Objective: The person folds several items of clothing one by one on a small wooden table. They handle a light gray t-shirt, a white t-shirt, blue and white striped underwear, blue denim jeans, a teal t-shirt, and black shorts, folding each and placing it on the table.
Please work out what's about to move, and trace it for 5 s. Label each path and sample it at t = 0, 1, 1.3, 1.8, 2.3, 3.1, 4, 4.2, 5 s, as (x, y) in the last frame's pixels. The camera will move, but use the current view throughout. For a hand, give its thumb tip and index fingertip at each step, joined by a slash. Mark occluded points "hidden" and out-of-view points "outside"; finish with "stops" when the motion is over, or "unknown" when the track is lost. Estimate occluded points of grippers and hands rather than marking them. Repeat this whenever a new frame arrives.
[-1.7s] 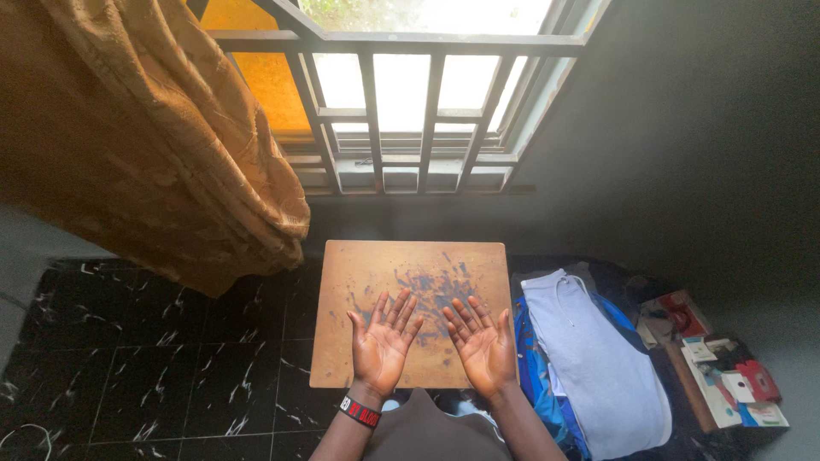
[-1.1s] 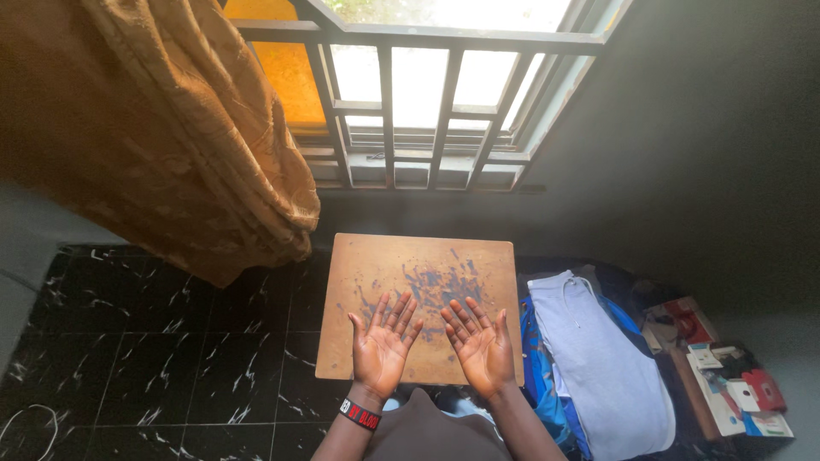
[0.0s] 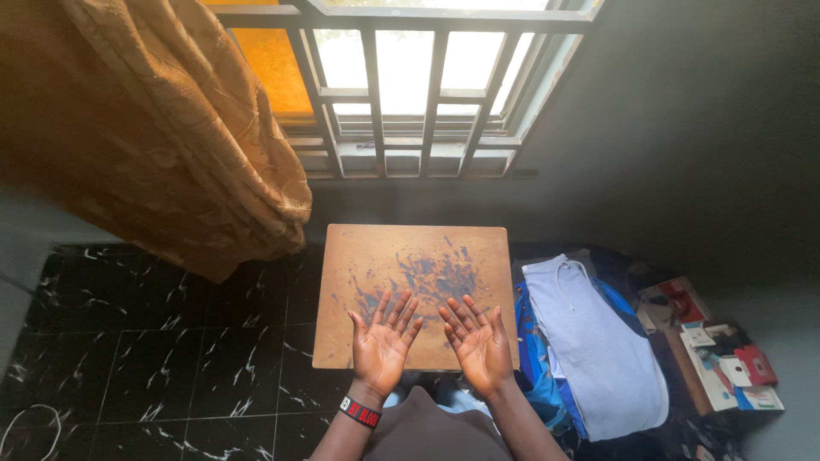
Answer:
light gray drawstring shorts: (594, 350) (594, 350) (594, 350) (632, 397) (625, 390) (652, 399) outside outside outside
left hand: (349, 311)/(390, 289) (438, 415)/(435, 407) (464, 430)/(458, 419) (507, 436)/(498, 424) (509, 430)/(498, 418) (554, 405)/(546, 399) outside outside outside
right hand: (499, 308)/(464, 298) (535, 426)/(533, 422) (576, 431)/(578, 428) (624, 386)/(639, 373) (610, 372)/(624, 370) (650, 403)/(644, 397) outside outside outside

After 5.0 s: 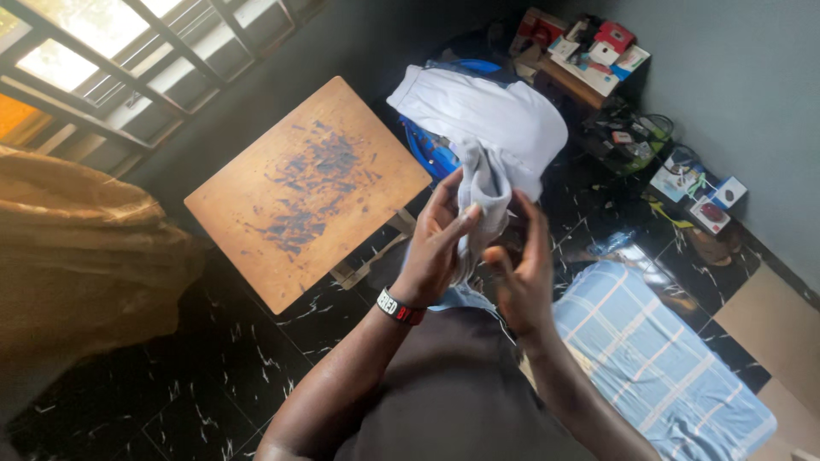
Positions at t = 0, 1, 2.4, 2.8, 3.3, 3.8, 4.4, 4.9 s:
light gray drawstring shorts: (483, 199) (633, 186) (632, 197) (607, 201) (683, 169) (592, 178) (575, 246) (587, 234)
left hand: (474, 207)/(472, 166) (535, 155)/(539, 141) (647, 215)/(658, 192) (647, 194)/(666, 160) outside outside (510, 159)/(506, 181) (565, 193)/(560, 194)
right hand: (479, 246)/(519, 194) outside (686, 218)/(739, 158) (677, 240)/(697, 188) (686, 221)/(681, 183) (583, 257)/(556, 232) (608, 223)/(578, 207) (627, 203)/(593, 193)

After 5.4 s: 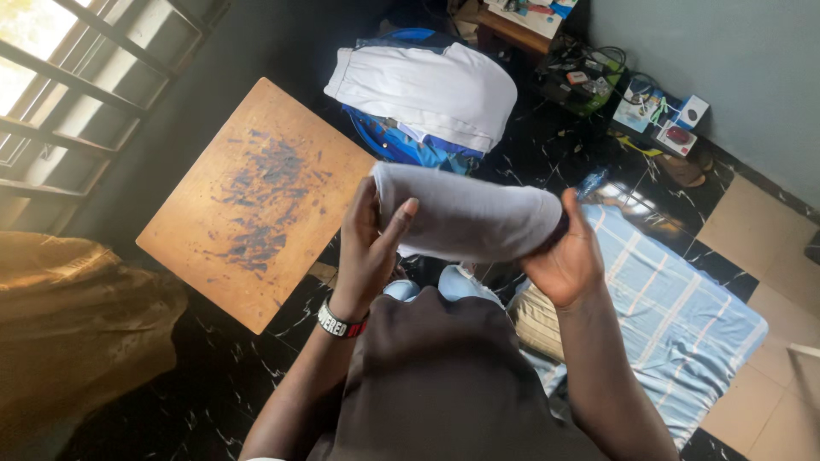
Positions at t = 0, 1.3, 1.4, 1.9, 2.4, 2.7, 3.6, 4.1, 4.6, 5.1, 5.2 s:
light gray drawstring shorts: (465, 215) (502, 192) (503, 195) (489, 201) (420, 225) (403, 295) (454, 301) (429, 223) (379, 317) (420, 326) (421, 331)
left hand: (404, 204)/(403, 195) (442, 182)/(431, 139) (441, 187)/(431, 139) (414, 167)/(414, 150) (439, 136)/(453, 124) (493, 251)/(529, 245) (408, 196)/(414, 194) (355, 265)/(369, 255) (372, 309)/(398, 295) (397, 323)/(426, 317) (397, 326)/(427, 320)
right hand: (575, 195)/(521, 193) (564, 190)/(601, 156) (566, 192)/(597, 162) (549, 207)/(580, 198) (417, 350)/(428, 300) (599, 179)/(536, 174) (462, 310)/(440, 318) (432, 244)/(410, 252) (393, 378)/(389, 396) (495, 433)/(503, 439) (511, 438)/(522, 441)

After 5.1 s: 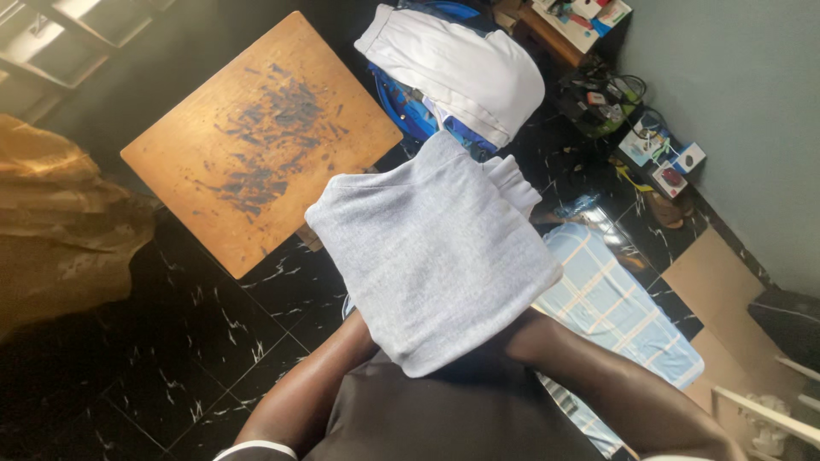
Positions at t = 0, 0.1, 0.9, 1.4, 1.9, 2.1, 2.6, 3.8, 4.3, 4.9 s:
light gray drawstring shorts: (433, 254) (434, 258) (337, 256) (278, 215) (234, 149) (225, 166) (166, 153) (196, 185) (195, 168) (195, 168)
left hand: (410, 247)/(436, 250) (410, 249)/(437, 253) (298, 239)/(340, 232) (204, 199)/(250, 182) (147, 201)/(194, 170) (176, 209)/(202, 194) (110, 192)/(143, 183) (169, 209)/(137, 210) (196, 207)/(158, 191) (179, 199)/(144, 187)
right hand: (490, 364)/(495, 372) (506, 369)/(514, 375) (357, 232)/(362, 194) (261, 169)/(248, 135) (234, 98)/(234, 98) (222, 115)/(225, 126) (169, 116)/(174, 122) (212, 168)/(213, 134) (199, 198)/(179, 154) (201, 193)/(174, 161)

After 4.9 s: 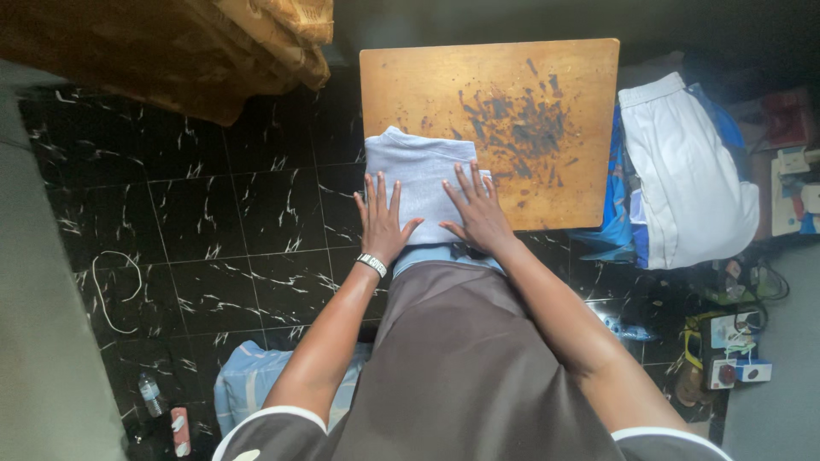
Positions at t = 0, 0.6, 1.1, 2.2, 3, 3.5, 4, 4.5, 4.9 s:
white elastic-waist shorts: (687, 175) (687, 175) (687, 175) (663, 173) (757, 224) (753, 327) (696, 355) (681, 349) (726, 392)
left hand: (422, 219)/(399, 181) outside outside (816, 250)/(797, 234) (772, 281)/(754, 267) (744, 274)/(730, 286) (740, 408)/(757, 372) (752, 447)/(767, 407) outside
right hand: (441, 225)/(445, 182) (575, 255)/(581, 249) (681, 239)/(687, 234) (718, 175)/(743, 156) outside outside (734, 440)/(740, 436) (725, 439)/(707, 419) outside

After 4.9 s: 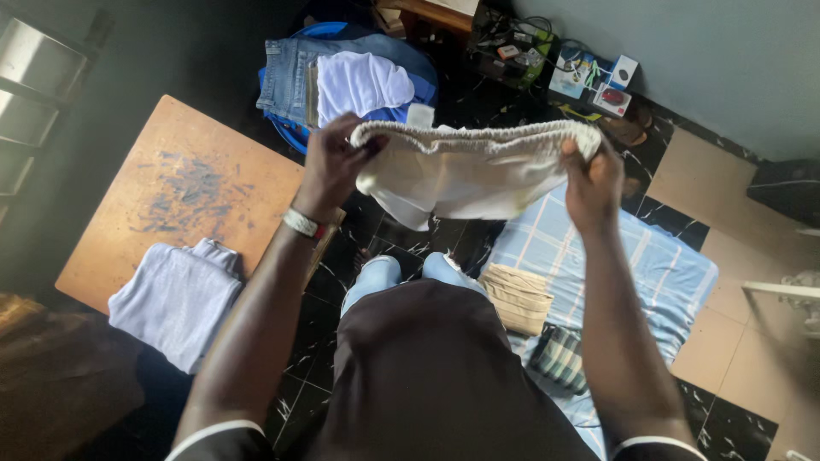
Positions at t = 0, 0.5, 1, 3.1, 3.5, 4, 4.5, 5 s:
white elastic-waist shorts: (471, 166) (492, 108) (514, 88) (455, 142) (460, 216) (494, 205) (497, 204) (490, 201)
left hand: (383, 142)/(384, 134) (396, 60)/(379, 58) (452, 86)/(454, 80) unknown
right hand: (566, 142)/(561, 148) (606, 72)/(606, 76) (582, 98)/(574, 102) (465, 206)/(455, 183) (498, 195)/(487, 177) (528, 188)/(514, 174) (543, 185)/(527, 173) (546, 188)/(526, 181)

